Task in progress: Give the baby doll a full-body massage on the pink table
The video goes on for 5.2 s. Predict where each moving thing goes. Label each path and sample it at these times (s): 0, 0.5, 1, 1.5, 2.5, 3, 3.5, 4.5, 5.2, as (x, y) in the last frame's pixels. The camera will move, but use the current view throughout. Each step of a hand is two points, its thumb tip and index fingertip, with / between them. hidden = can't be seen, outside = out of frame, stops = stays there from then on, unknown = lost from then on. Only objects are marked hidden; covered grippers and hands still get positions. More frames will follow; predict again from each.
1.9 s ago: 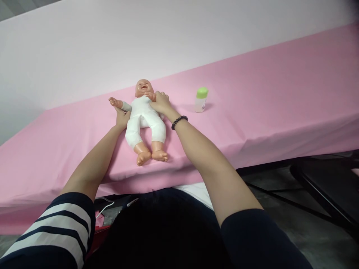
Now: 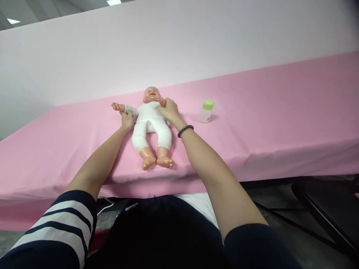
left hand: (131, 111)/(124, 108) (117, 109)/(115, 111) (113, 110)/(112, 112) (111, 110)/(111, 113) (120, 109)/(115, 107) (139, 114)/(139, 106) (115, 106)/(115, 106) (110, 109)/(112, 111) (122, 93)/(124, 97)
right hand: (160, 107)/(162, 105) (174, 97)/(174, 96) (184, 94)/(188, 94) (189, 92)/(187, 95) (182, 88)/(179, 90) (152, 110)/(150, 106) (181, 91)/(182, 92) (190, 91)/(189, 93) (178, 86)/(179, 89)

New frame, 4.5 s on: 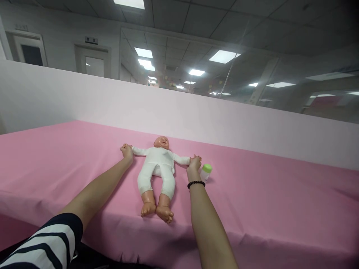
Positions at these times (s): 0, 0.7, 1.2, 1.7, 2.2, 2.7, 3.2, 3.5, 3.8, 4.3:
baby doll with white cloth body: (159, 161) (159, 160) (159, 165) (159, 153) (158, 159) (160, 152) (159, 157) (160, 152) (159, 158) (160, 152)
left hand: (130, 142)/(130, 143) (143, 134)/(143, 137) (148, 144)/(144, 145) unknown
right hand: (195, 152)/(194, 153) (187, 146)/(188, 148) (174, 148)/(175, 149) (175, 157)/(170, 156) (177, 142)/(177, 140) (178, 163)/(172, 161) (182, 139)/(179, 139) (178, 155)/(175, 158) (180, 139)/(178, 139) (176, 161)/(174, 166)

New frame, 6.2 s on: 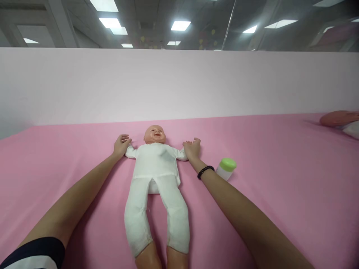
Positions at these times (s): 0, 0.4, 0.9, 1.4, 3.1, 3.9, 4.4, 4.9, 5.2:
baby doll with white cloth body: (154, 170) (154, 171) (156, 187) (160, 199) (167, 200) (168, 202) (165, 206) (166, 206) (168, 200)
left hand: (130, 141)/(128, 137) (114, 155)/(113, 157) outside/(132, 255) outside/(92, 254) (147, 218)/(149, 192) outside/(113, 242) (136, 230)/(134, 205) outside (137, 229)/(145, 214)
right hand: (185, 144)/(195, 139) (194, 154)/(198, 150) (205, 164)/(223, 164) (208, 156)/(208, 152) (179, 171)/(177, 158) (205, 156)/(208, 141) (171, 184)/(163, 173) (216, 153)/(218, 143) (171, 184)/(165, 172)

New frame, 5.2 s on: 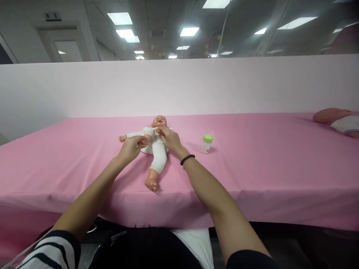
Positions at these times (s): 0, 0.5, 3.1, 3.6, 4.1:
baby doll with white cloth body: (157, 140) (157, 141) (149, 138) (152, 139) (151, 140)
left hand: (143, 144)/(146, 142) (129, 150)/(130, 143) (141, 136)/(141, 131) (142, 136)/(142, 132) (132, 132)/(130, 131)
right hand: (160, 136)/(157, 129) (183, 124)/(186, 118) (152, 149)/(144, 143) (165, 155)/(157, 147) (177, 176)/(170, 169)

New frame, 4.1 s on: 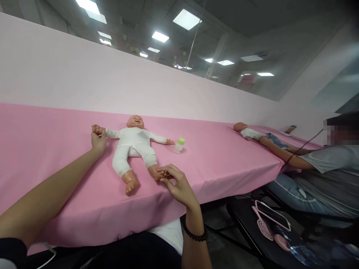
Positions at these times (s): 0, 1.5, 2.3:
right hand: (164, 178)/(158, 173) (168, 173)/(161, 169) (161, 169)/(155, 165)

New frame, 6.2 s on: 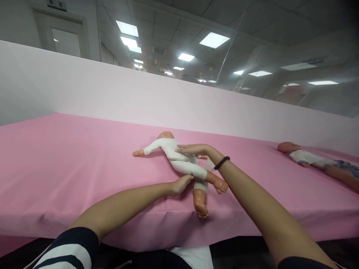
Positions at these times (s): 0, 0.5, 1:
right hand: (179, 148)/(180, 144) (165, 160)/(169, 146) (166, 143)/(167, 143)

